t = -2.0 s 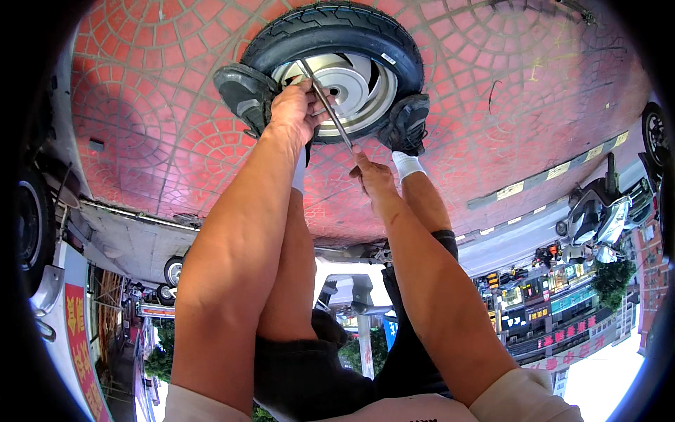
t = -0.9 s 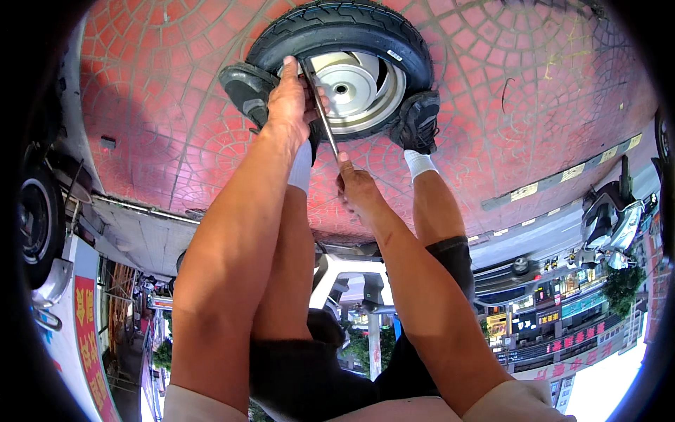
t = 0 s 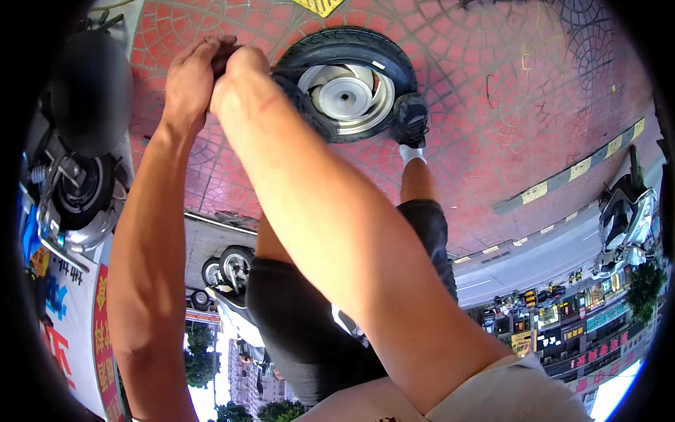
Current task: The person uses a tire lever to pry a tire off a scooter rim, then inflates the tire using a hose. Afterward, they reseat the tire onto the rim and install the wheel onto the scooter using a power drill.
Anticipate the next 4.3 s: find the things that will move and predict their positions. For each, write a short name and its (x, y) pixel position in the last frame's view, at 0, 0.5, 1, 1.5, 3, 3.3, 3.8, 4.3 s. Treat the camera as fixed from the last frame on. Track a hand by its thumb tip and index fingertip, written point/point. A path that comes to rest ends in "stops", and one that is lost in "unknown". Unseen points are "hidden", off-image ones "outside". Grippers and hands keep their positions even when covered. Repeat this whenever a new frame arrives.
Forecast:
metal tire lever: (221, 58) (248, 47) (276, 38) (261, 72) (354, 100) (353, 102) (346, 105) (370, 27)
left hand: (217, 43)/(236, 37) (273, 4)/(275, 6) (264, 6)/(278, 7) (245, 42)/(265, 40) (330, 53)/(342, 65) (307, 42)/(345, 66) (326, 61)/(339, 83) (353, 78)/(318, 54)
right hand: (236, 47)/(226, 38) (255, 21)/(243, 15) (273, 18)/(256, 16) (260, 52)/(243, 49) (372, 140)/(369, 154) (367, 141)/(364, 156) (354, 141)/(354, 165) (367, 12)/(376, 18)

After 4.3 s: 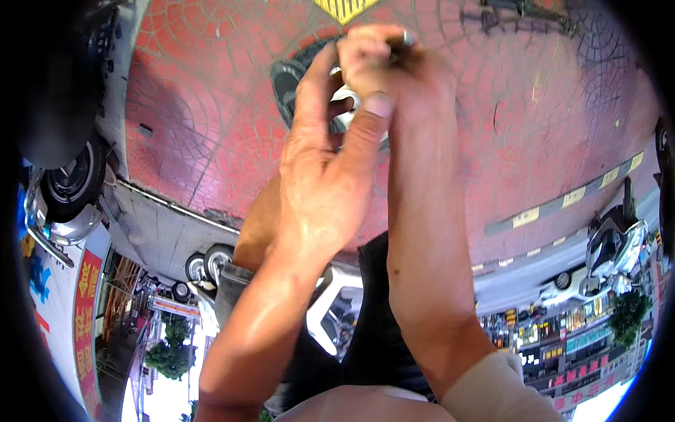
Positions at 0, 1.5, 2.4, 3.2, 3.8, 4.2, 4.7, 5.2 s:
scooter wheel with black tire and silver rim: (340, 95) (356, 95) (350, 139) (181, 43) (163, 87) (175, 96) (181, 106) (190, 122)
metal tire lever: (399, 44) (402, 133) (515, 204) hidden hidden hidden hidden hidden
left hand: (384, 105)/(342, 68) (298, 125)/(284, 119) (336, 160)/(297, 154) (238, 28)/(162, 30) (109, 132)/(103, 131) (120, 156)/(120, 149) (143, 160)/(137, 163) (189, 173)/(176, 181)
right hand: (397, 28)/(408, 36) (454, 142)/(458, 133) (517, 244)/(517, 236) outside unknown

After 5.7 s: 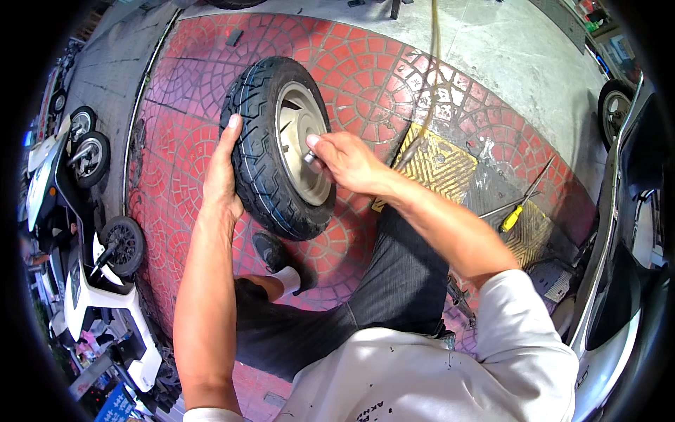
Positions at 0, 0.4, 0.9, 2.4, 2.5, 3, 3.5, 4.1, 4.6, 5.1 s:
scooter wheel with black tire and silver rim: (280, 148) (271, 155) (271, 158) (285, 162) (287, 163) (290, 161) (281, 159) (273, 184) (270, 173) (262, 170)
orange air hose with metal nozzle: (409, 151) (362, 176) (362, 170) (375, 172) (375, 173) (376, 176) (383, 168) (431, 51) stops
left hand: (234, 118)/(260, 123) (222, 139)/(253, 139) (228, 140)/(263, 141) (258, 153)/(271, 154) (258, 154)/(273, 155) (259, 154)/(274, 155) (246, 150)/(263, 152) (256, 205)/(230, 139) (247, 176)/(228, 134) (236, 166)/(217, 123)
right hand: (307, 142)/(323, 161) (295, 139)/(290, 167) (303, 139)/(295, 162) (312, 148)/(306, 173) (313, 149)/(308, 175) (313, 152)/(308, 178) (310, 142)/(317, 161) (317, 165)/(274, 104) (273, 146)/(246, 110) (268, 146)/(226, 107)

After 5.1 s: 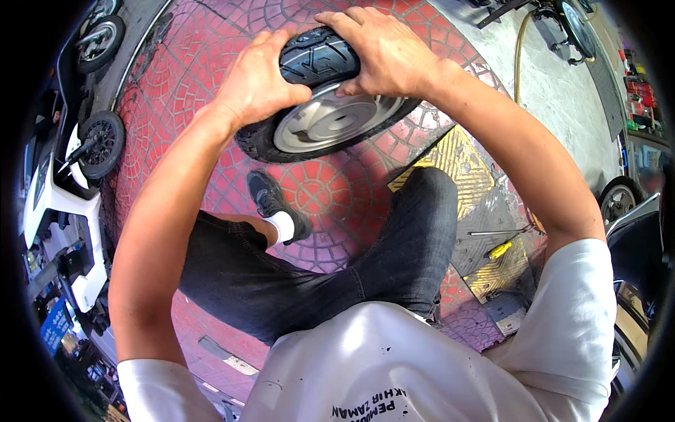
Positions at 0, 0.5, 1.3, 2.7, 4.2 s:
scooter wheel with black tire and silver rim: (327, 103) (338, 101) (342, 106) (337, 98) (348, 121)
left hand: (298, 86)/(295, 32) (313, 79)/(313, 31) (336, 82)/(311, 33) (330, 72)/(321, 23) (351, 90)/(328, 66)
right hand: (346, 82)/(325, 19) (364, 78)/(354, 20) (364, 81)/(369, 24) (357, 71)/(362, 15) (433, 119)/(465, 87)

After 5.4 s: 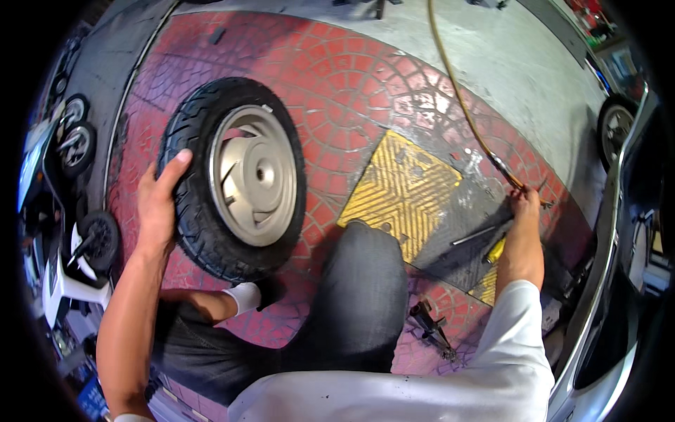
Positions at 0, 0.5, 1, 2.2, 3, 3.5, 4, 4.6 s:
scooter wheel with black tire and silver rim: (234, 179) (229, 183) (225, 187) (227, 181) (220, 184) stops
orange air hose with metal nozzle: (498, 164) (539, 162) (442, 63) (403, 118) (292, 216) (284, 216) (297, 214) (303, 215)
right hand: (524, 182)/(521, 182) (620, 217)/(610, 202) unknown

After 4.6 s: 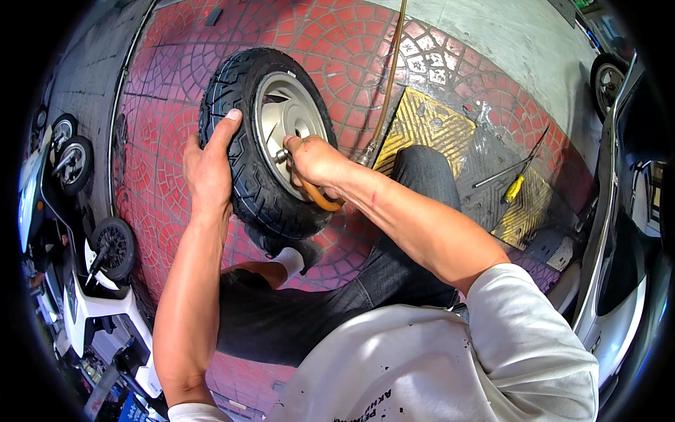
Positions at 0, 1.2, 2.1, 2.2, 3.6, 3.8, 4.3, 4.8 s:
orange air hose with metal nozzle: (370, 151) (366, 159) (365, 163) (364, 164) (369, 163) stops
left hand: (234, 115)/(216, 127) (230, 125)/(211, 139) (220, 137)/(196, 152) (220, 137)/(197, 151) (225, 140)/(190, 155) (226, 141)/(190, 156) (227, 140)/(191, 155) (228, 139)/(196, 151)
right hand: (289, 134)/(288, 163) (287, 147)/(288, 176) (286, 155)/(289, 184) (286, 155)/(289, 184) (288, 158)/(289, 191) stops

